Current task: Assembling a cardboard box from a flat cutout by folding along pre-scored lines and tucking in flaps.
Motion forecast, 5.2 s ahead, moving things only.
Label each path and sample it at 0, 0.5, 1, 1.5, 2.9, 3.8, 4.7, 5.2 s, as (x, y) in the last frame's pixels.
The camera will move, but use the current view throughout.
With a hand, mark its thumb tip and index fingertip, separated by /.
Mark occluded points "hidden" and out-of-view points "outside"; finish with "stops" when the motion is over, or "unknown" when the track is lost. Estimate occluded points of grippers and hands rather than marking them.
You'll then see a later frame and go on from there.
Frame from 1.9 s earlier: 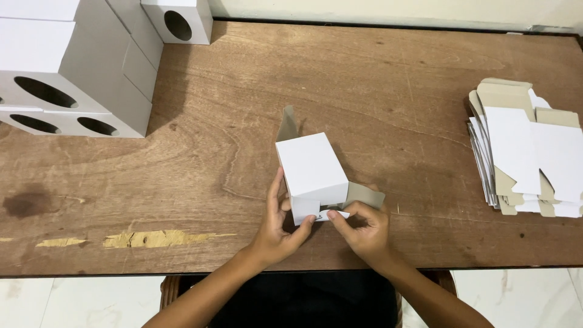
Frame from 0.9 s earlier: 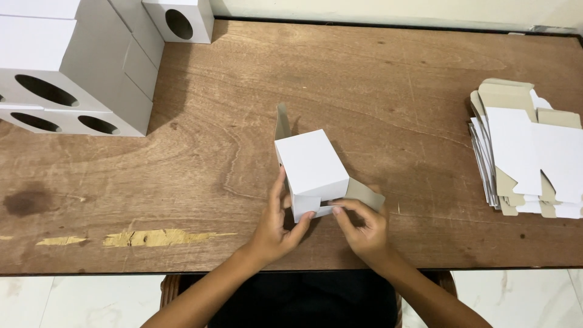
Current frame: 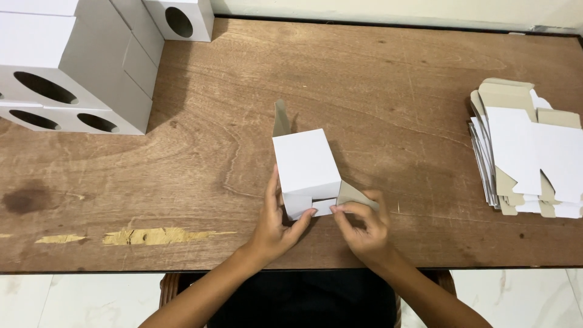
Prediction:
white cardboard box with oval window: (308, 173) (304, 169) (306, 170) (312, 172) (318, 176) (320, 177) (321, 178) (314, 175)
left hand: (318, 213)/(278, 164) (312, 207)/(273, 164) (317, 217)/(274, 162) (319, 217)/(277, 165) (315, 215)/(288, 165) (317, 219)/(288, 169) (321, 220)/(296, 168) (317, 214)/(286, 165)
right hand: (335, 205)/(337, 205) (331, 209)/(350, 193) (320, 220)/(335, 193) (325, 219)/(352, 182) (327, 212)/(351, 185) (327, 213)/(355, 187) (334, 211)/(353, 192) (331, 207)/(345, 182)

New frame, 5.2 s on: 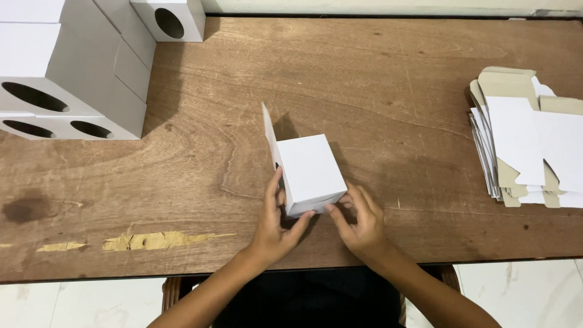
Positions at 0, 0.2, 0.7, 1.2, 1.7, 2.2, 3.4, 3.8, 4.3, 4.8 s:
white cardboard box with oval window: (310, 174) (311, 176) (312, 174) (300, 170) (317, 184) (336, 196) (320, 181) (322, 189) stops
left hand: (314, 213)/(280, 166) (312, 214)/(278, 169) (311, 213)/(286, 170) (302, 212)/(270, 174) (311, 227)/(315, 205) (310, 230)/(314, 195) (311, 215)/(317, 185) (312, 222)/(309, 219) (319, 224)/(317, 219) (319, 228)/(320, 219)
right hand: (328, 206)/(342, 180) (325, 205)/(335, 197) (348, 198)/(349, 196) (326, 205)/(343, 177) (363, 212)/(349, 169) (329, 225)/(366, 175) (328, 216)/(324, 201) (327, 222)/(327, 217) (327, 221)/(328, 218) (329, 227)/(328, 221)

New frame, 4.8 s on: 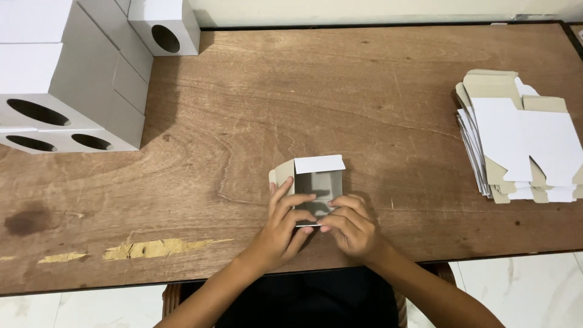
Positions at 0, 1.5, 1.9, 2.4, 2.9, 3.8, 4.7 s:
white cardboard box with oval window: (318, 191) (309, 200) (306, 193) (311, 196) (315, 203) (311, 189) (306, 198)
left hand: (312, 230)/(314, 220) (309, 236)/(304, 232) (310, 237)/(292, 227) (310, 225)/(307, 228) (312, 240)/(313, 237) (292, 212)/(293, 213) (324, 249)/(288, 235)
right hand: (322, 228)/(321, 223) (319, 243)/(325, 233) (326, 230)/(331, 222) (316, 240)/(324, 224) (333, 238)/(330, 223) (341, 217)/(354, 172) (338, 219)/(329, 202)

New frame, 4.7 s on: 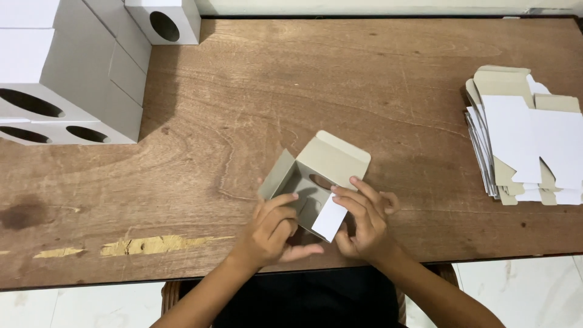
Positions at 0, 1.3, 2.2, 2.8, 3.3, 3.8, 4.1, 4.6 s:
left hand: (328, 250)/(291, 236) (314, 229)/(308, 225) (318, 229)/(309, 227) (311, 230)/(302, 229) (319, 239)/(308, 229) (315, 234)/(303, 233) (312, 237)/(297, 233) (317, 232)/(310, 236)
right hand: (343, 219)/(335, 202) (322, 228)/(328, 225) (321, 229)/(324, 226) (319, 230)/(321, 220) (323, 235)/(328, 230) (327, 231)/(328, 228) (335, 230)/(335, 226) (319, 237)/(326, 226)

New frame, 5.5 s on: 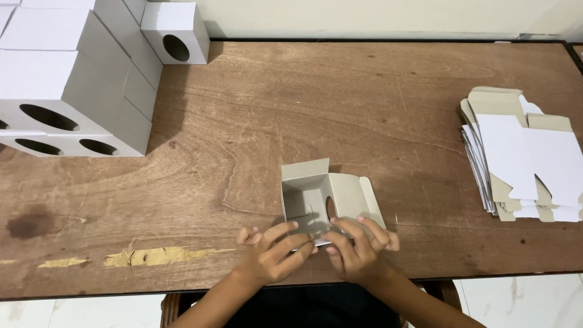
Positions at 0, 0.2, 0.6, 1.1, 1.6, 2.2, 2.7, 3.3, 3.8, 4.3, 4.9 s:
white cardboard box with oval window: (312, 209) (313, 207) (308, 216) (308, 220) (304, 215) (304, 213) (307, 229) (311, 230) (321, 227) stops
left hand: (315, 243)/(307, 249) (316, 245)/(296, 246) (313, 253)/(317, 257) (313, 265)/(277, 214) (321, 266)/(292, 237) (287, 243)/(240, 193) (270, 223)/(281, 225) (285, 224)/(272, 190) (292, 227)/(269, 198) (300, 260)/(303, 227) (303, 233)/(305, 234)
right hand: (330, 251)/(327, 234) (334, 243)/(331, 236) (312, 263)/(319, 240) (307, 261)/(308, 253) (312, 251)/(307, 232) (336, 233)/(354, 207) (342, 220)/(329, 206) (345, 222)/(339, 199) (353, 218)/(364, 194) (351, 260)/(344, 222) (340, 231)/(340, 226)

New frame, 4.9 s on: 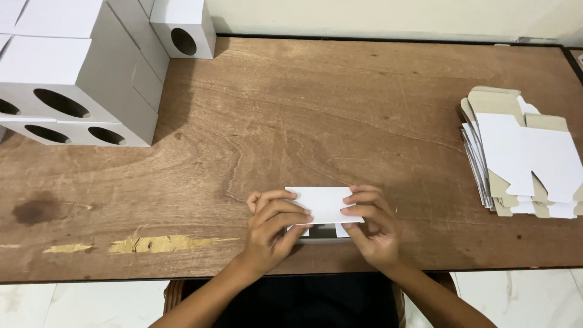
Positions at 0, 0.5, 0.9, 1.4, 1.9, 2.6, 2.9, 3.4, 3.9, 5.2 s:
white cardboard box with oval window: (322, 214) (320, 211) (319, 211) (325, 209) (322, 210) (321, 203) (330, 193) (323, 184) stops
left hand: (308, 220)/(310, 221) (317, 224)/(317, 225) (318, 226)/(322, 227) (309, 225)/(311, 223) (317, 228)/(301, 219) (301, 211)/(296, 213) (311, 219)/(307, 206) (299, 206)/(299, 195) (299, 202)/(299, 194) (297, 203)/(298, 200)
right hand: (343, 220)/(344, 215) (329, 227)/(337, 224) (330, 225)/(337, 222) (343, 221)/(348, 221) (343, 221)/(346, 221) (351, 211)/(354, 209) (364, 203)/(364, 203) (352, 202)/(352, 197) (351, 203)/(349, 199) (351, 203)/(348, 202)

